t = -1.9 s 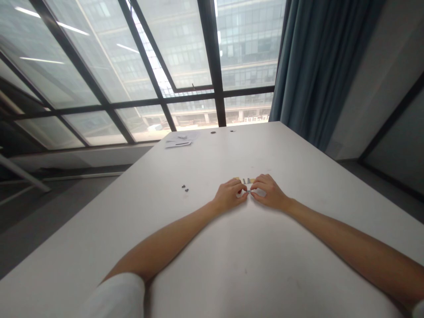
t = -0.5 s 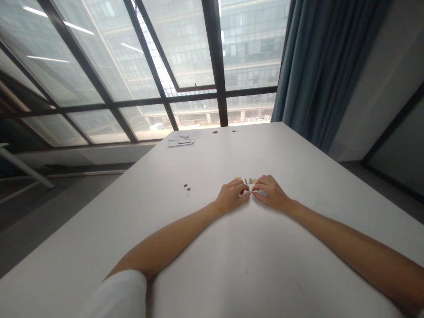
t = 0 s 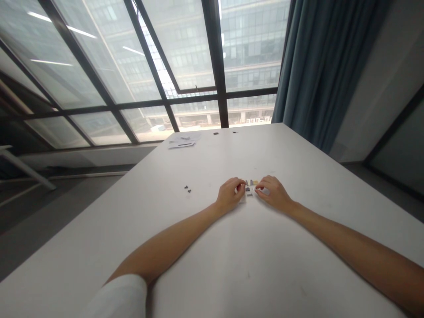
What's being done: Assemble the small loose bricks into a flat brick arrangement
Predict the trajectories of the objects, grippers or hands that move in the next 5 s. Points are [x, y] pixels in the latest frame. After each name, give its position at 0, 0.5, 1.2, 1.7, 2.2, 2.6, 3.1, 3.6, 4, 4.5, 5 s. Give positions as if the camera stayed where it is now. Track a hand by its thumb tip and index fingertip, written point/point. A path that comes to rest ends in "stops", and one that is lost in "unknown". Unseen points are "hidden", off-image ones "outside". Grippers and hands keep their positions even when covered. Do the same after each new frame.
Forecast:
small gray brick: [256, 190] [252, 198] stops
left hand: [243, 186]/[246, 187] [239, 182]/[243, 184] [240, 181]/[244, 185] [240, 183]/[243, 186] [239, 183]/[243, 186] [240, 183]/[244, 186] [240, 183]/[244, 187] [240, 183]/[244, 186] [240, 183]/[244, 187] [240, 183]/[244, 187] [236, 177]/[240, 180]
right hand: [257, 190]/[256, 191] [254, 199]/[255, 201] [253, 198]/[259, 200] [252, 197]/[258, 200] [252, 197]/[258, 200] [253, 196]/[259, 200] [253, 196]/[259, 200] [262, 183]/[260, 187] [273, 182]/[268, 171] [272, 185]/[267, 182] [272, 185]/[267, 182]

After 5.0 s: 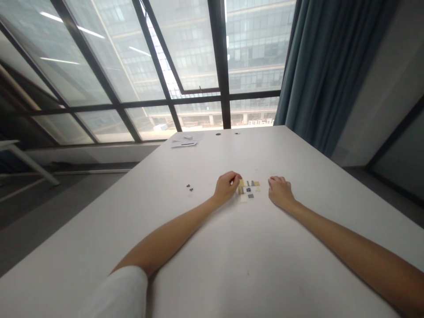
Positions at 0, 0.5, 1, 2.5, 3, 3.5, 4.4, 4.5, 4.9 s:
small dark brick: [188, 185] [188, 185] [188, 185] [213, 176] [249, 191] [250, 195] [250, 196] [254, 194] [259, 193]
left hand: [237, 178]/[241, 181] [203, 174]/[204, 170] [184, 186]/[188, 181] [210, 178]/[211, 176] [245, 195]/[247, 194] [247, 197]/[249, 196] [247, 197]/[247, 197] [246, 196]/[245, 196] [241, 192]/[242, 195]
right hand: [272, 187]/[268, 184] [273, 187]/[269, 185] [274, 187]/[270, 185] [273, 185]/[269, 183] [255, 194]/[252, 191] [253, 195]/[252, 197] [254, 196]/[254, 197] [257, 193]/[256, 194] [262, 193]/[262, 195]

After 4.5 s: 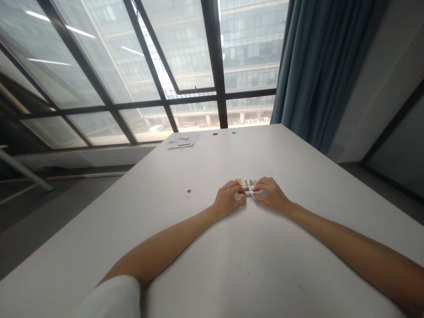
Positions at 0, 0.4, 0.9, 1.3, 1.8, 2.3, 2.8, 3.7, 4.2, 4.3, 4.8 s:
small dark brick: [189, 191] [189, 191] [189, 191] [189, 191] [189, 191] [189, 191] [189, 191] [227, 188] [251, 193] [253, 193] [253, 196]
left hand: [244, 195]/[244, 196] [240, 192]/[241, 194] [239, 191]/[242, 194] [239, 191]/[242, 194] [240, 191]/[242, 194] [225, 175]/[226, 178] [186, 193]/[187, 192] [223, 189]/[224, 188] [248, 194]/[249, 193] stops
right hand: [255, 192]/[255, 193] [261, 192]/[260, 194] [260, 192]/[259, 194] [260, 193]/[260, 194] [260, 192]/[260, 195] [263, 186]/[268, 195] [264, 185]/[270, 193] [263, 185]/[261, 186] [257, 193]/[255, 192] [257, 193]/[255, 194] [256, 194]/[256, 196]

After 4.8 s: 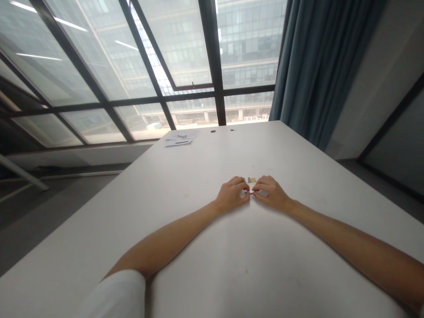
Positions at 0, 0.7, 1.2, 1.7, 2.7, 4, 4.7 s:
left hand: [247, 193]/[249, 192] [247, 192]/[248, 191] [248, 192]/[249, 191] [244, 188]/[246, 190] [243, 187]/[245, 192] [244, 187]/[245, 193] [218, 171]/[216, 161]
right hand: [254, 191]/[254, 193] [255, 190]/[253, 190] [254, 191]/[253, 193] [261, 193]/[260, 194] [258, 195]/[262, 196] [258, 193]/[262, 196] [271, 175]/[267, 166]

